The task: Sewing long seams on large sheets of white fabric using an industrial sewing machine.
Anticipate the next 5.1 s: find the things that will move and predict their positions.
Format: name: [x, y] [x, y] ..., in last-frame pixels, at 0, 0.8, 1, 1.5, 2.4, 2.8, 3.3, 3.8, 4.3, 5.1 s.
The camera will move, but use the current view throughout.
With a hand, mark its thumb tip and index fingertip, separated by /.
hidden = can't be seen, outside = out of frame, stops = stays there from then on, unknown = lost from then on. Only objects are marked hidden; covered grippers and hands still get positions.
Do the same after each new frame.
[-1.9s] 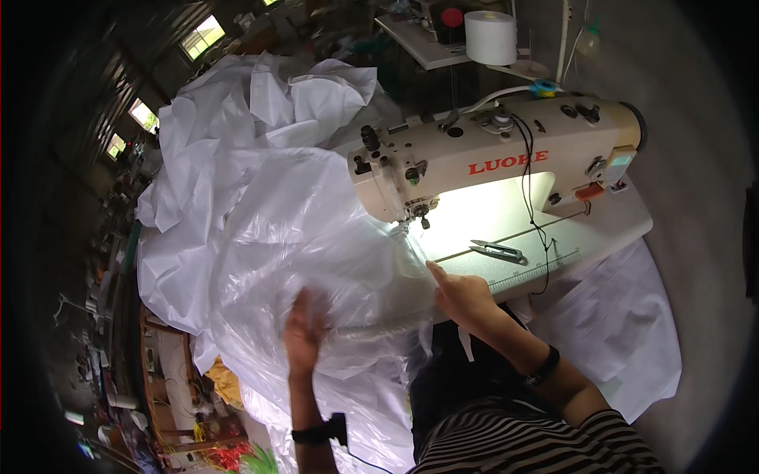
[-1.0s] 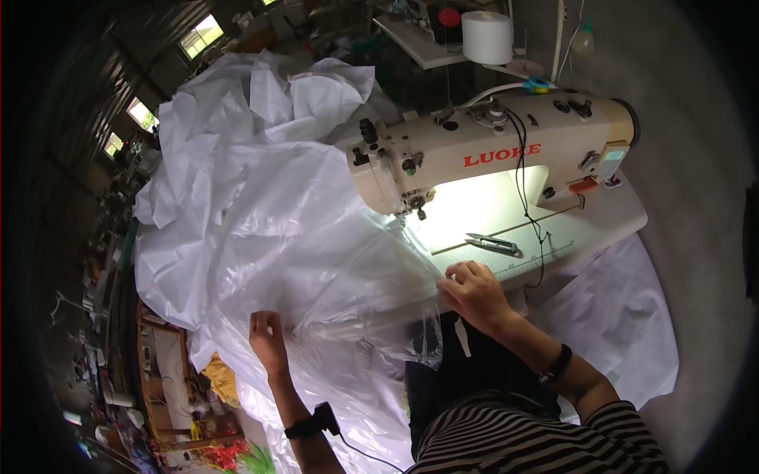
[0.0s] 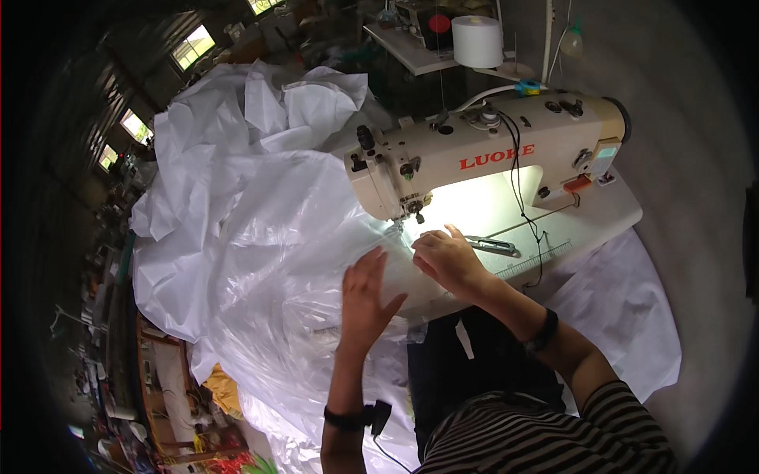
left hand: [390, 293]/[378, 260] [411, 275]/[409, 269] [412, 277]/[411, 268] [417, 271]/[414, 262] [416, 298]/[423, 281] [423, 293]/[424, 280] [424, 277]/[420, 274] [427, 281]/[426, 275] [428, 292]/[425, 286] [423, 293]/[419, 279]
right hand: [418, 266]/[420, 260] [423, 270]/[423, 255] [434, 284]/[435, 270] [428, 275]/[439, 269] [441, 288]/[442, 285] [441, 287]/[442, 287] [442, 287]/[444, 288] [439, 290]/[444, 289] [442, 292]/[447, 292] [442, 296]/[444, 297]

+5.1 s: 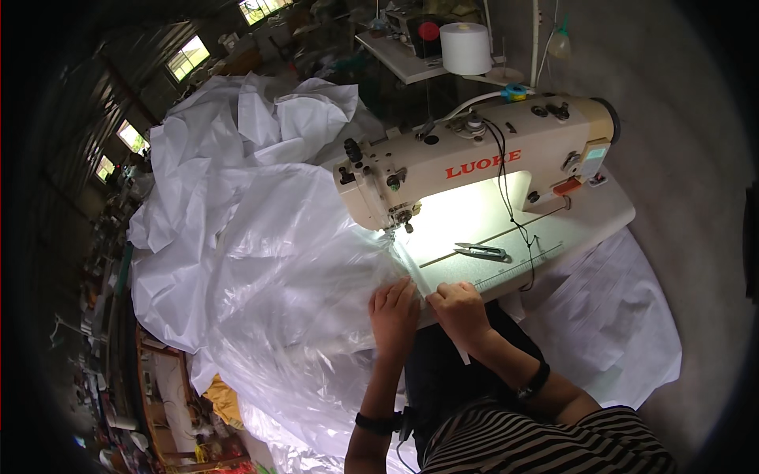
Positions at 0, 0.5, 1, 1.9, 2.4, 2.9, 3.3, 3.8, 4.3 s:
white fabric sheet with clear plastic layer: [299, 282] [295, 280] [285, 281] [278, 275] [262, 319] [258, 336] [263, 346] [257, 359] [186, 352]
metal thread snips: [483, 252] [483, 252] [483, 252] [477, 246] [449, 259] [394, 263] [403, 254] [451, 256] [451, 256]
left hand: [417, 301]/[412, 287] [398, 292]/[401, 279] [382, 263]/[385, 249] [370, 242]/[365, 233] [337, 268]/[331, 256] [336, 294]/[328, 281] [357, 321]/[337, 303] [354, 344]/[333, 323] [266, 434]/[248, 440]
right hand: [435, 303]/[437, 304] [420, 305]/[420, 305] [405, 270]/[404, 265] [481, 250]/[483, 246] [450, 268]/[451, 254] [405, 270]/[404, 260] [415, 261]/[413, 251] [345, 310]/[332, 310] [108, 50]/[126, 50]

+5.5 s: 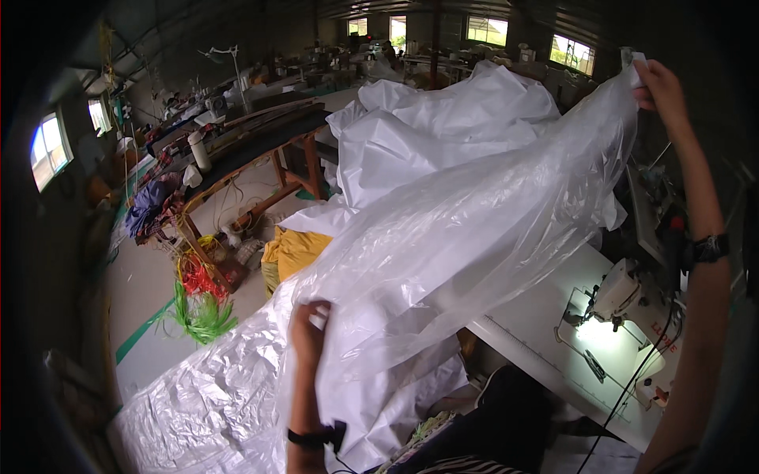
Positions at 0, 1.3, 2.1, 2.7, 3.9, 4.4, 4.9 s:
white fabric sheet with clear plastic layer: [433, 249] [399, 231] [430, 229] [467, 238] [490, 262] [516, 334] [527, 322]
left hand: [326, 308]/[325, 299] [370, 326]/[348, 300] [285, 283]/[289, 285] [420, 414]/[415, 415] [546, 266]/[549, 247] [542, 259]/[546, 262] [542, 468]/[561, 448]
right hand: [636, 59]/[634, 69] [633, 58]/[629, 64] [614, 120]/[610, 122] [626, 182]/[632, 162] [499, 434]/[491, 437] [548, 458]/[549, 455] [572, 473]/[576, 469]

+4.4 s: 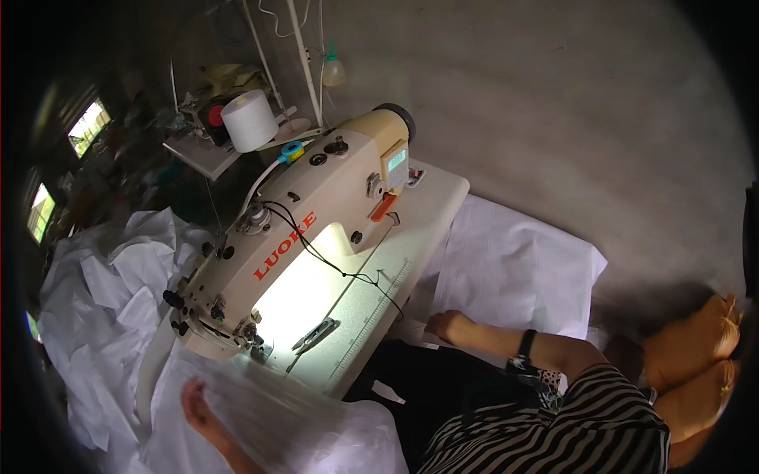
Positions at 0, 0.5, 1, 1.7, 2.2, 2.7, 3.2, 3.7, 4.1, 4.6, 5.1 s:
white fabric sheet with clear plastic layer: [279, 421] [260, 438] stops
white fabric sheet: [519, 267] [522, 274] [511, 275] [517, 302] [510, 315] [483, 300] [376, 301] [206, 414] [219, 429] [239, 444] [246, 454]
white fabric sheet: hidden hidden hidden hidden [600, 268] [603, 256] [626, 243] [547, 233] [538, 243] stops
left hand: [192, 396]/[197, 382] [446, 375]/[423, 351] [448, 332]/[446, 334] [410, 368]/[420, 364] [458, 405]/[452, 419] [506, 314]/[497, 308] [445, 272]/[433, 261] [243, 397]/[215, 372] outside [192, 445]/[168, 426] [199, 363]/[192, 363]
right hand: [434, 335]/[431, 332] [460, 305]/[455, 301] [471, 322]/[466, 298] [620, 249]/[617, 247] [540, 272]/[550, 256] [545, 291]/[546, 270] [649, 223]/[648, 213] [524, 287]/[519, 270] [341, 409]/[325, 405] [340, 421]/[338, 419] [368, 429]/[365, 424]

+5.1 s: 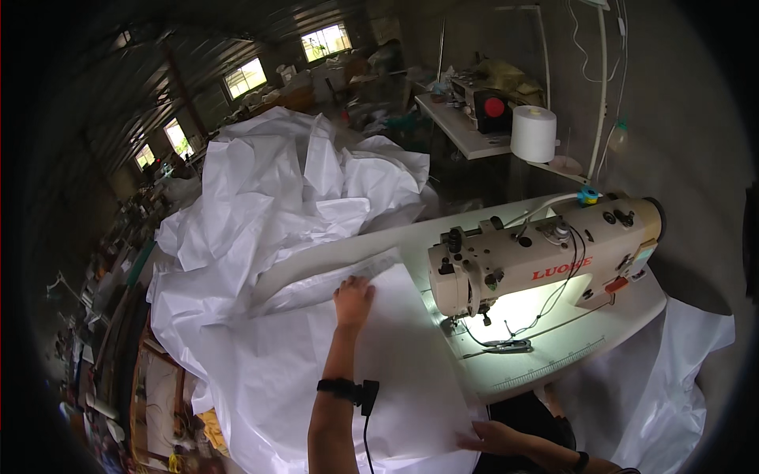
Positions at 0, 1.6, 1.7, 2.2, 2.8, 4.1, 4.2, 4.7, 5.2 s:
white fabric sheet: [332, 379] [367, 427] [363, 427] [385, 407] [398, 394] [436, 394] [435, 393] [430, 396] [371, 429]
thin black cord: [557, 290] [557, 290] [557, 290] [563, 292] [620, 278] [617, 244] [611, 246] [610, 252] [618, 249]
left hand: [371, 289]/[362, 284] [435, 352]/[437, 346] [440, 356]/[446, 349] [441, 356]/[444, 353] [436, 356]/[439, 353] [436, 356]/[440, 351] [437, 356]/[441, 350] [439, 354]/[440, 348] [447, 356]/[450, 347]
right hand: [462, 441]/[460, 436] [505, 421]/[508, 412] [541, 358]/[548, 345] [556, 326]/[559, 328] [644, 310]/[641, 310] [615, 260]/[633, 251] [610, 268]/[627, 256] [629, 298]/[626, 289] [492, 426]/[491, 425]

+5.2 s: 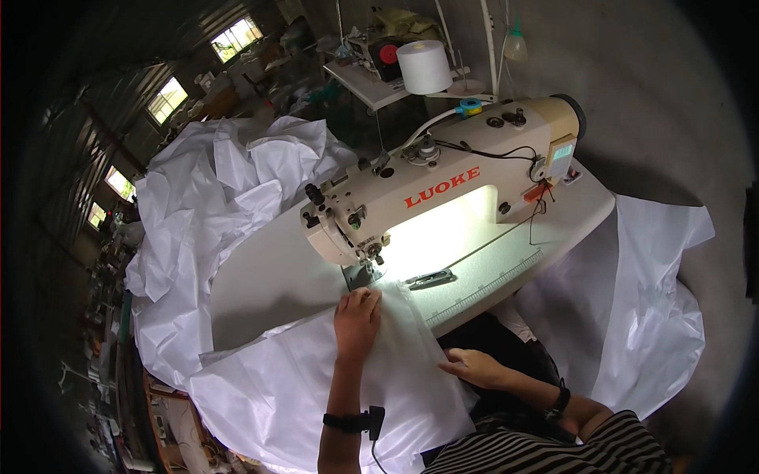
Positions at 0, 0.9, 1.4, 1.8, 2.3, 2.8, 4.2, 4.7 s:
white fabric sheet: [326, 391] [321, 389] [322, 388] [322, 389] [320, 393] [315, 383] [306, 378] [307, 379]
left hand: [376, 304]/[376, 294] [400, 290]/[403, 284] [392, 294]/[395, 286] [391, 296]/[396, 287] [394, 312]/[387, 291] [388, 303]/[380, 280] [383, 298]/[380, 279] [389, 312]/[389, 293]
right hand: [443, 365]/[448, 364] [435, 368]/[432, 331] [438, 372]/[424, 340] [422, 354]/[422, 336] [420, 357]/[411, 326] [408, 340]/[402, 319] [393, 254]/[400, 258] [393, 251]/[398, 254]

